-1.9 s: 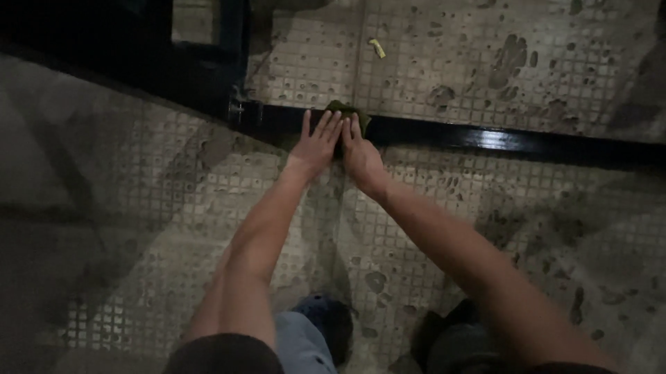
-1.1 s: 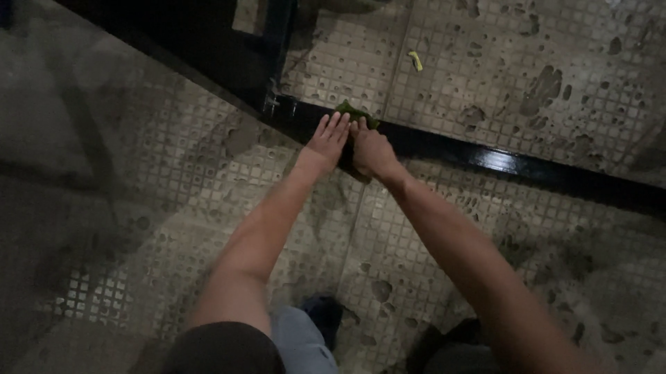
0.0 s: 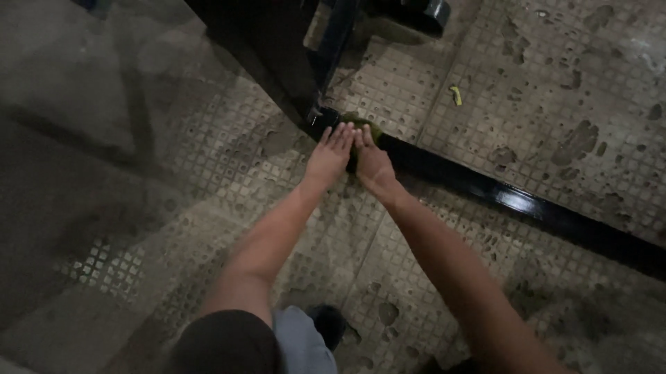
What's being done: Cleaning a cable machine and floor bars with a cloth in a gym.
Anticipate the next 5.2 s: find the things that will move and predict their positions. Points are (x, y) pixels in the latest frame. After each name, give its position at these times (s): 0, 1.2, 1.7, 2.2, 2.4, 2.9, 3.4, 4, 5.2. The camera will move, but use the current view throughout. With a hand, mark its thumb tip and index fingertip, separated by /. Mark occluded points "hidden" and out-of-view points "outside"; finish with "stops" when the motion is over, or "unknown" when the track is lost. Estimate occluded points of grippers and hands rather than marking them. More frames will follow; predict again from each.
green cleaning cloth: (360, 130) (340, 123) (362, 169) (344, 179) (363, 96) hidden hidden hidden hidden
left hand: (346, 152)/(357, 130) (327, 152)/(335, 127) (336, 170)/(361, 150) (364, 165)/(361, 142) (365, 167)/(389, 118) unknown
right hand: (367, 163)/(358, 128) (357, 159)/(342, 130) (366, 175)/(366, 156) (359, 163)/(359, 148) (341, 166)/(344, 144) unknown

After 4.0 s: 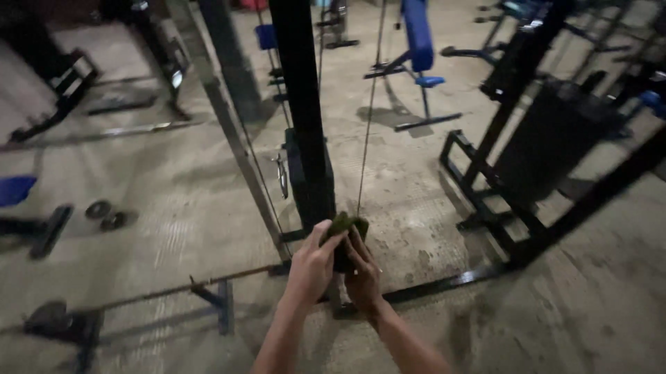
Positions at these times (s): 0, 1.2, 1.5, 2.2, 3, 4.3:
green cleaning cloth: (347, 232) (355, 75) (348, 69) (347, 24) outside hidden
left hand: (327, 251)/(339, 231) (344, 102)/(348, 74) (341, 105)/(343, 75) (335, 61)/(341, 36) (343, 10)/outside outside
right hand: (348, 257)/(342, 234) (350, 104)/(353, 75) (344, 108)/(345, 72) (355, 62)/(354, 46) (353, 1)/outside outside

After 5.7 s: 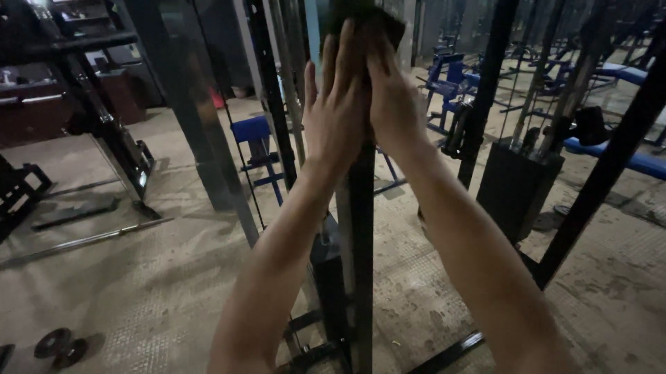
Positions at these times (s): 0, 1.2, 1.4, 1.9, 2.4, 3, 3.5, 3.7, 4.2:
green cleaning cloth: (363, 27) (361, 72) (360, 79) (357, 60) hidden hidden hidden (347, 87) (346, 88)
left hand: (357, 93)/(363, 43) (351, 67)/(355, 35) (345, 130)/(358, 88) (342, 106)/(346, 68) unknown
right hand: (376, 78)/(375, 38) (360, 70)/(372, 37) (357, 134)/(376, 88) (367, 113)/(368, 76) (363, 85)/(372, 79) (360, 119)/(365, 82) (352, 108)/(363, 78) (346, 138)/(353, 104) (348, 124)/(349, 94)

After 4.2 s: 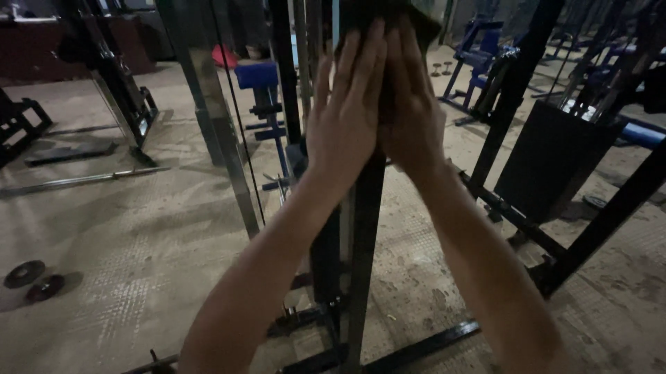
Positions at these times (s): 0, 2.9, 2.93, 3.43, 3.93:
left hand: (366, 85)/(381, 41) (346, 53)/(341, 57) (346, 59)/(341, 62) (353, 53)/(346, 58) (351, 54)/(337, 48)
right hand: (384, 72)/(393, 29) (378, 45)/(383, 37) (378, 45)/(382, 36) (368, 54)/(379, 59) (364, 61)/(381, 54)

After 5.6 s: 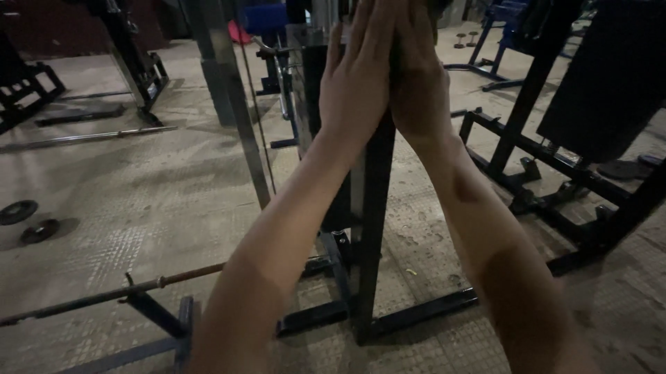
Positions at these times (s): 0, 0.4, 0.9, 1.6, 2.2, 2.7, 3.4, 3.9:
green cleaning cloth: (408, 10) hidden hidden (411, 67) (401, 85) (408, 71) (395, 120) (404, 143)
left hand: (382, 51)/outside (386, 40)/(391, 0) (403, 56)/(405, 7) (390, 117)/(402, 81) (381, 129)/(391, 97) (396, 124)/(404, 96) (382, 167)/(388, 140) (384, 185)/(392, 158)
right hand: (387, 44)/(395, 8) (399, 42)/(406, 15) (405, 52)/(416, 39) (406, 115)/(415, 84) (398, 132)/(406, 103) (401, 125)/(411, 89) (384, 167)/(396, 140) (379, 175)/(395, 155)

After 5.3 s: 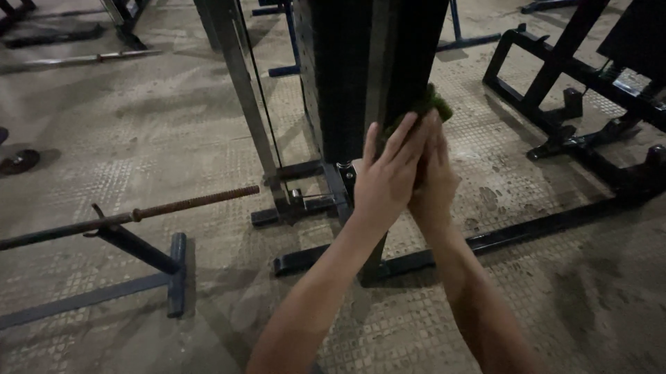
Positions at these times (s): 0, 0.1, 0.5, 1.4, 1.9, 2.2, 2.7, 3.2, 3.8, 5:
green cleaning cloth: (425, 110) (426, 118) (413, 129) (397, 178) (393, 192) (389, 211) (385, 211) (386, 228) (396, 204) (390, 236)
left hand: (409, 165)/(421, 137) (408, 170)/(421, 144) (394, 166)/(401, 136) (383, 205)/(389, 185) (371, 218)/(381, 201) (371, 233)/(379, 214) (375, 239)/(380, 220) (375, 250)/(378, 234) (378, 230)/(387, 211) (373, 268)/(380, 252)
right hand: (395, 161)/(425, 128) (399, 159)/(426, 131) (411, 161)/(410, 135) (394, 196)/(394, 184) (384, 213)/(386, 196) (384, 230)/(385, 211) (379, 231)/(386, 215) (380, 239)/(387, 224) (387, 223)/(396, 208) (376, 257)/(388, 238)

